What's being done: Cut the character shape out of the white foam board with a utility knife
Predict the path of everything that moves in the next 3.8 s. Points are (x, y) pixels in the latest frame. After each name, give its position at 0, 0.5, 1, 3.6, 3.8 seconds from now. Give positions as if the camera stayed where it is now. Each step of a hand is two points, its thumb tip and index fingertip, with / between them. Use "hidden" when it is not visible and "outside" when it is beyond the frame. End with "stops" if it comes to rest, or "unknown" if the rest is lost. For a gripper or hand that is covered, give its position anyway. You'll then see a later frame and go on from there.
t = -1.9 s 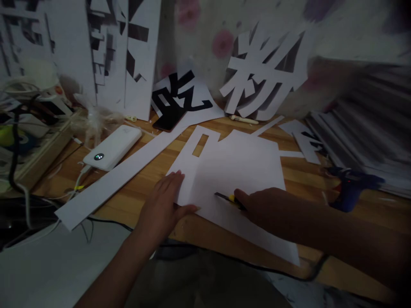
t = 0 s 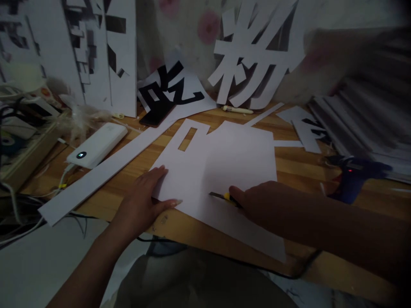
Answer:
yellow and black utility knife: hidden (236, 201) hidden hidden (258, 209)
left hand: (175, 199)/(166, 170) (175, 199)/(165, 169) (175, 199)/(165, 170) (195, 180)/(195, 163) (195, 180)/(195, 162)

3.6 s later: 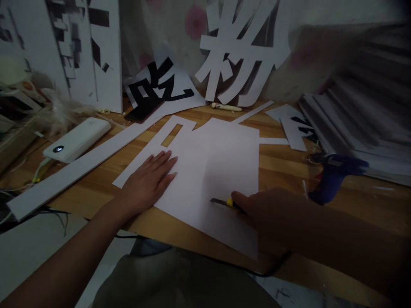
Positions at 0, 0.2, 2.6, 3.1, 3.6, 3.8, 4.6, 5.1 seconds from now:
yellow and black utility knife: hidden (236, 206) hidden (175, 177) (173, 180) (172, 180) (169, 181) (177, 186)
left hand: (173, 176)/(176, 159) (174, 176)/(177, 159) (167, 172)/(172, 153) (146, 166)/(153, 152) (145, 168)/(154, 153) (144, 168)/(153, 153) (151, 169)/(160, 154) (151, 170)/(160, 154)

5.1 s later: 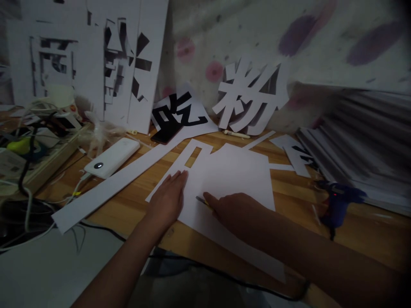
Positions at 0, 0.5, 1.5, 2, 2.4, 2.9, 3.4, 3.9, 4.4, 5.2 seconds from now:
yellow and black utility knife: (207, 204) (217, 211) (231, 216) (236, 218) (240, 220) (249, 225) (261, 231) (269, 235) (285, 243) (307, 256)
right hand: (226, 211)/(206, 197) (236, 218)/(213, 202) (247, 220)/(225, 207) (251, 223)/(230, 211) (261, 229)/(235, 212) (273, 238)/(243, 216) (283, 241)/(252, 221) (295, 244)/(260, 225) (300, 249)/(273, 231) (338, 264)/(293, 243)

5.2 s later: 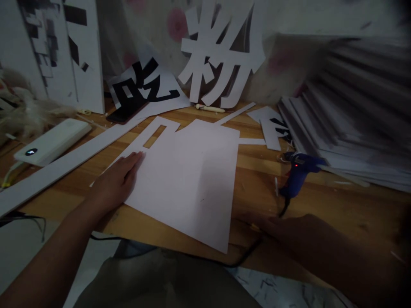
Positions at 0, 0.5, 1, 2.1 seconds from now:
white foam board with a rectangular slot: (182, 173) (185, 178) (184, 184) (177, 184)
yellow and black utility knife: (255, 227) (255, 180) (244, 159) (243, 160)
left hand: (135, 170)/(142, 154) (142, 154)/(135, 143) (153, 138)/(141, 133) (133, 129)/(122, 110)
right hand: (282, 232)/(244, 217) (255, 189)/(253, 164) (246, 162)/(247, 150) (236, 158)/(237, 146)

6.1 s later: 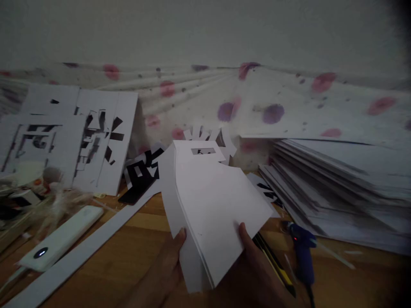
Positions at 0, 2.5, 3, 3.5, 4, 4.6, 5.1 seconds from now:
white foam board with a rectangular slot: (211, 210) (179, 187) (163, 183) (167, 180) (164, 182) stops
yellow and black utility knife: (273, 262) (273, 262) (252, 234) (184, 158) (159, 154) (164, 169) (168, 179)
left hand: (186, 226)/(193, 223) (126, 159)/(139, 166) (133, 166)/(133, 169) (136, 171)/(134, 171) (136, 171)/(137, 173) stops

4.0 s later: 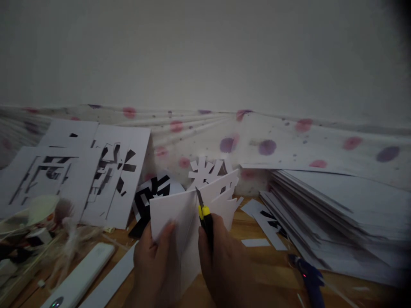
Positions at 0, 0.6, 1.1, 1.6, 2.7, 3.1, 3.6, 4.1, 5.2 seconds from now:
yellow and black utility knife: (206, 221) (203, 227) (205, 235) (203, 240) (203, 250) (195, 266) (205, 265) (202, 254) (193, 264)
right hand: (202, 228)/(202, 228) (200, 233)/(201, 235) (199, 239)/(199, 239) (196, 243)/(196, 244) (193, 249)/(190, 248) (188, 265)/(185, 258) (192, 265)/(189, 258) (190, 252)/(189, 250) (186, 265)/(184, 262)

